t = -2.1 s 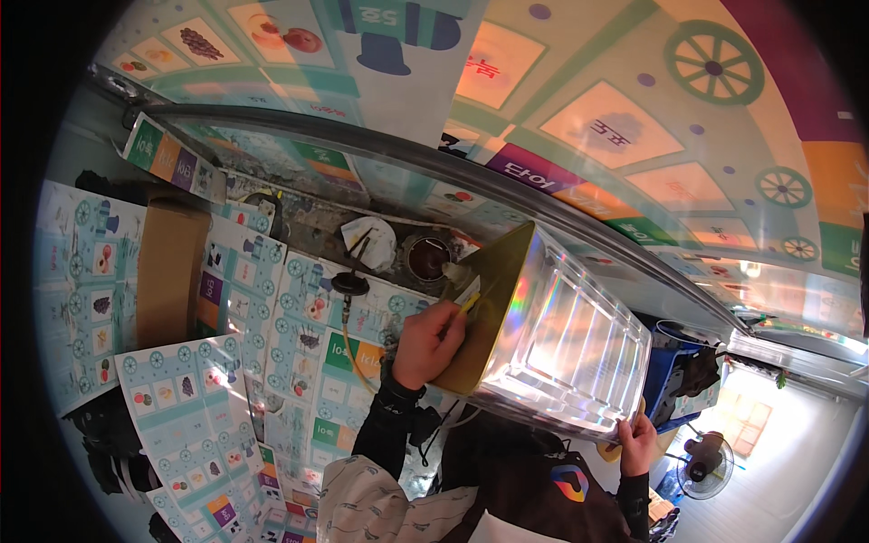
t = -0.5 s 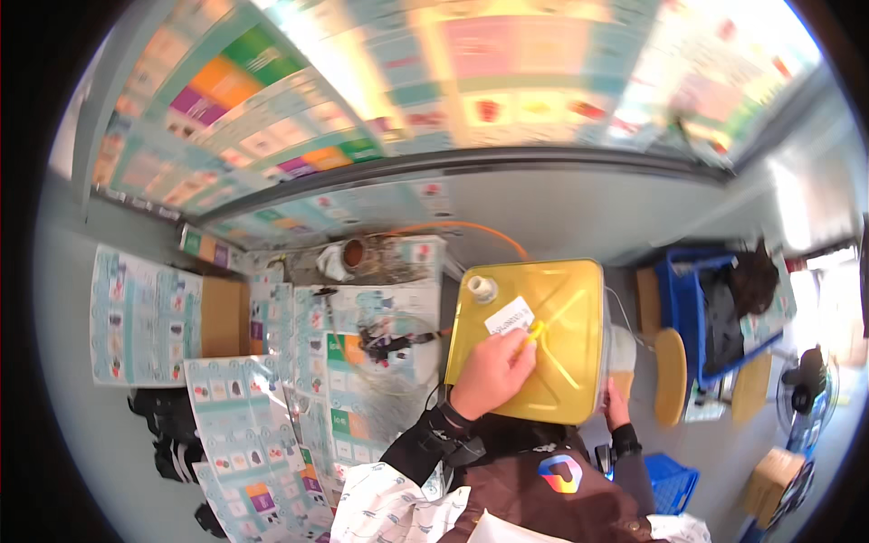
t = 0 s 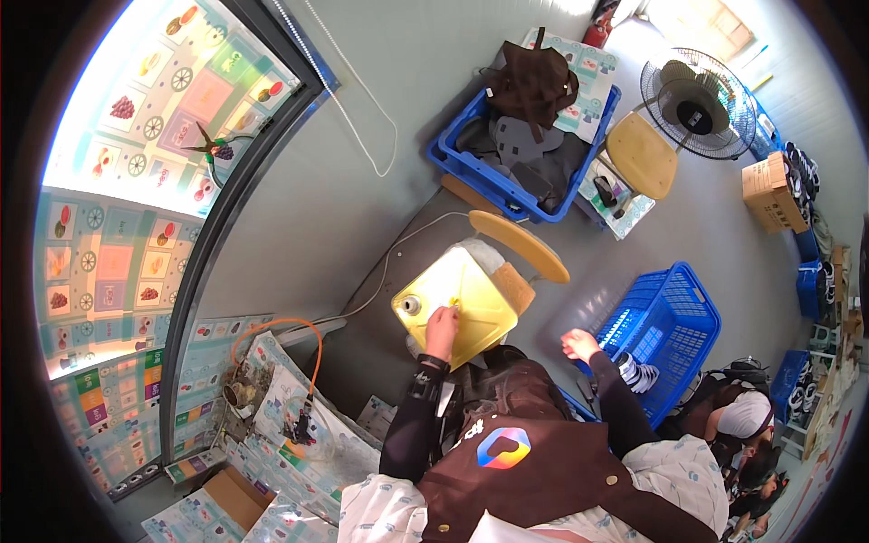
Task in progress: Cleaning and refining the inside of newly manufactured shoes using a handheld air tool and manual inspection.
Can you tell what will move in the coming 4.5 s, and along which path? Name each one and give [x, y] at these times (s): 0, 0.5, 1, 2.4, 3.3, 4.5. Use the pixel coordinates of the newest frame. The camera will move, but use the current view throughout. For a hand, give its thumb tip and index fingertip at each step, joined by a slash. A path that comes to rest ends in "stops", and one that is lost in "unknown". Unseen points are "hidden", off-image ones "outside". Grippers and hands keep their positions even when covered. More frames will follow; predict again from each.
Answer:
metal can with yellow top: [455, 307] [466, 302] [473, 304] [473, 304] [473, 304] [484, 294]
small white can cap: hidden [366, 487] hidden [429, 300] stops
left hand: [453, 304]/[456, 312] [482, 302]/[477, 303] [353, 452]/[356, 452] [424, 295]/[419, 302] [425, 303]/[422, 303] [483, 301]/[475, 306]
right hand: [561, 334]/[561, 337] [571, 345]/[570, 348] [558, 328]/[560, 331] [574, 362]/[571, 366] [568, 345]/[566, 349] [574, 354]/[572, 358]

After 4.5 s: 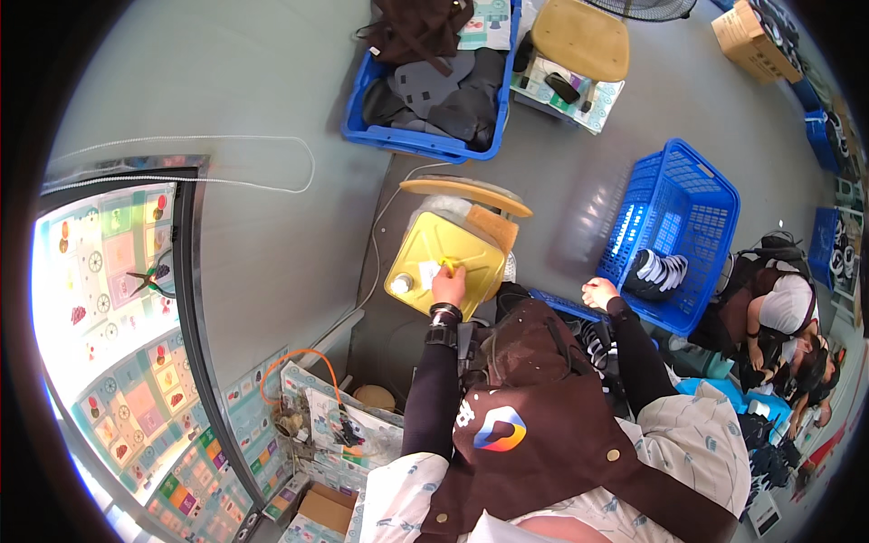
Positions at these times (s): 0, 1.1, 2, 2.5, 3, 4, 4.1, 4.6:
metal can with yellow top: [445, 266] [354, 348] [331, 362] [335, 356] [335, 356] hidden hidden hidden
chair with orange and white checkered cushion: [478, 224] [478, 224] [478, 224] [489, 235] [452, 243] [401, 255] stops
left hand: [461, 263]/[456, 270] [382, 338]/[390, 348] [356, 363]/[359, 367] [459, 274]/[463, 274] [437, 278]/[432, 278] [513, 396]/[522, 396] [525, 395]/[524, 395] [339, 435]/[339, 443]
right hand: [582, 282]/[582, 286] [600, 276]/[606, 285] [561, 193]/[553, 175] [526, 176]/[523, 153] [465, 183]/[465, 166] [409, 314]/[406, 305] [384, 367]/[381, 360] [353, 378]/[352, 371]

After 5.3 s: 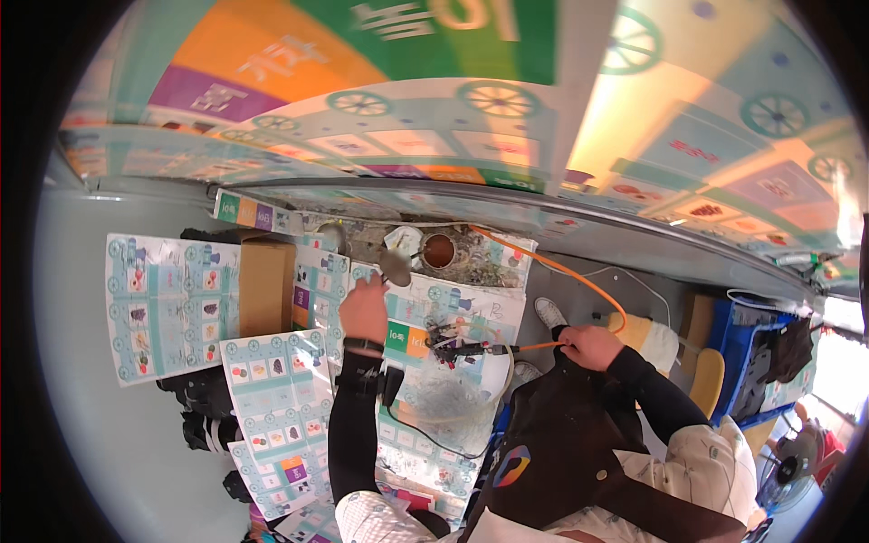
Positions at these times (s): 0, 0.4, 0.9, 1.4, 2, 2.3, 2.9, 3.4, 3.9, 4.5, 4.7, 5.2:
round jar lid with clear tube: [394, 267] [435, 247] [440, 245] [450, 246] [450, 246] [450, 246] [450, 246] [450, 246] [450, 246] hidden hidden hidden
left hand: [383, 284]/[375, 278] [419, 248]/[412, 257] [426, 242]/[421, 247] [432, 243]/[419, 239] [438, 246]/[434, 238] [438, 244]/[429, 241] [431, 228]/[416, 231] [481, 427]/[487, 427] [606, 421]/[614, 429] [599, 371]/[604, 370] [600, 369]/[605, 368] [590, 382]/[590, 382]
right hand: [567, 347]/[569, 340] [583, 344]/[585, 337] [582, 342]/[585, 335] [586, 342]/[589, 335] [593, 355]/[595, 344] [586, 361]/[588, 350] [570, 362]/[575, 355] [574, 369]/[586, 352] [557, 376]/[564, 360] [538, 311]/[532, 313] [529, 310]/[525, 315] [538, 316]/[531, 316]

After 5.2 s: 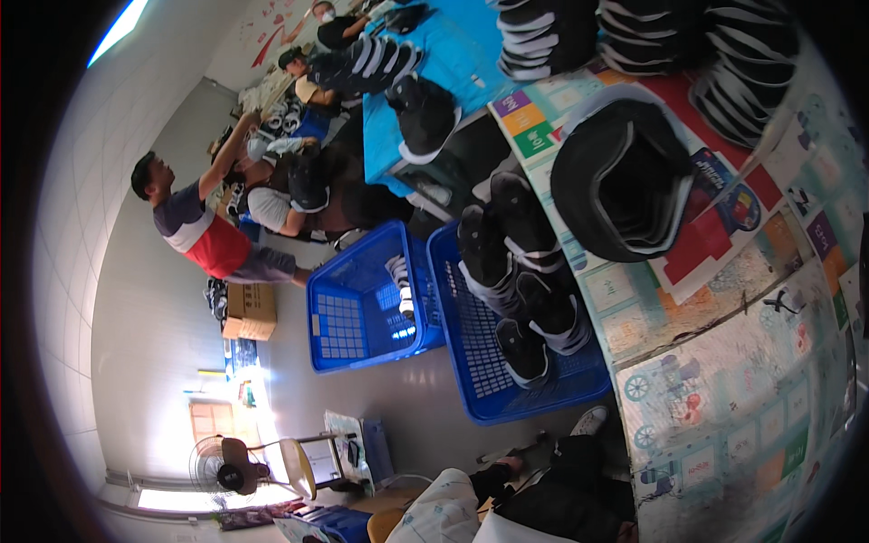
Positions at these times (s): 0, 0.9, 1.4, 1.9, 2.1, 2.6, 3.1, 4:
left hand: [520, 472]/[519, 464] [580, 391]/[585, 383] [590, 429]/[593, 421] [637, 475]/[638, 465] [638, 474]/[639, 468] [633, 468]/[632, 462] [619, 445]/[623, 441] [578, 416]/[574, 403]
right hand: [621, 529]/[628, 519] [644, 494]/[645, 487] [664, 494]/[670, 494] [665, 495]/[668, 498] [665, 496]/[668, 498] [658, 489]/[662, 493] [635, 491]/[637, 493] outside/[498, 519]

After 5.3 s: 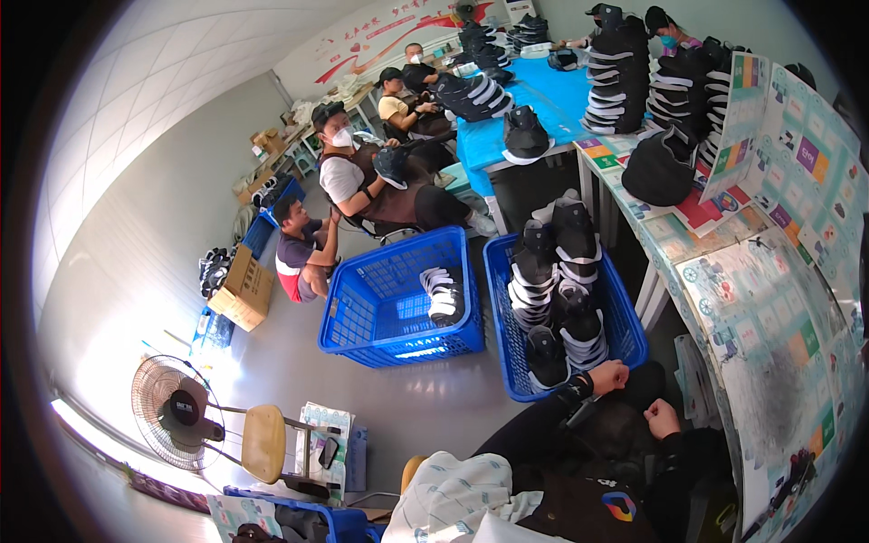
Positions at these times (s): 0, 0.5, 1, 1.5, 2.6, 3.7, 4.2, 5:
left hand: [622, 386]/[622, 380] [622, 390]/[621, 386] [601, 391]/[598, 389] [560, 381]/[552, 383] [542, 408]/[543, 410] [543, 392]/[540, 396] [607, 359]/[607, 356] [617, 294]/[624, 288]
right hand: [648, 409]/[655, 408] [644, 423]/[651, 420] [657, 402]/[680, 358] [696, 400]/[693, 402] [733, 369]/[730, 370] [736, 403]/[732, 399] [761, 428]/[765, 419] [774, 467]/[783, 458]

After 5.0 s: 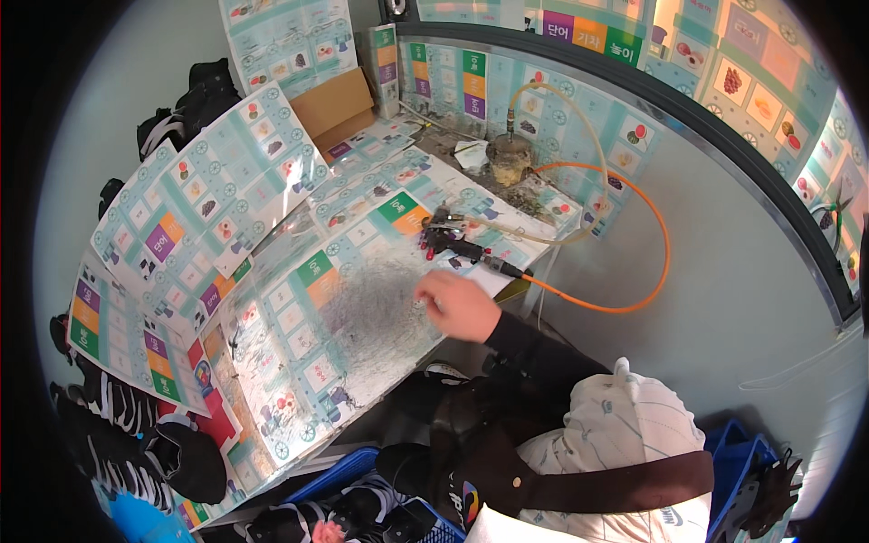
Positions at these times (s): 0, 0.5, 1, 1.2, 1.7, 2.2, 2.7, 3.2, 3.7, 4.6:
black shoe upper with white lining: [358, 510] [358, 510] [358, 510] [358, 510] [358, 510] [358, 510] [350, 508] [334, 531] [374, 490] [382, 510]
left hand: [329, 530]/[319, 521] [314, 536]/[307, 534] [181, 458]/[179, 460] [179, 462]/[180, 461] [218, 533]/[202, 537] [367, 520]/[358, 529] [346, 515]/[343, 523] outside [360, 527]/[340, 524] [359, 541]/[343, 537]
right hand: [436, 301]/[426, 294] [460, 256]/[453, 244] [440, 268]/[431, 263] [430, 272]/[424, 270] [418, 299]/[411, 298] [396, 330]/[389, 333] [392, 369]/[386, 373] [361, 456]/[350, 458] [341, 471]/[329, 467] [350, 475]/[331, 471]

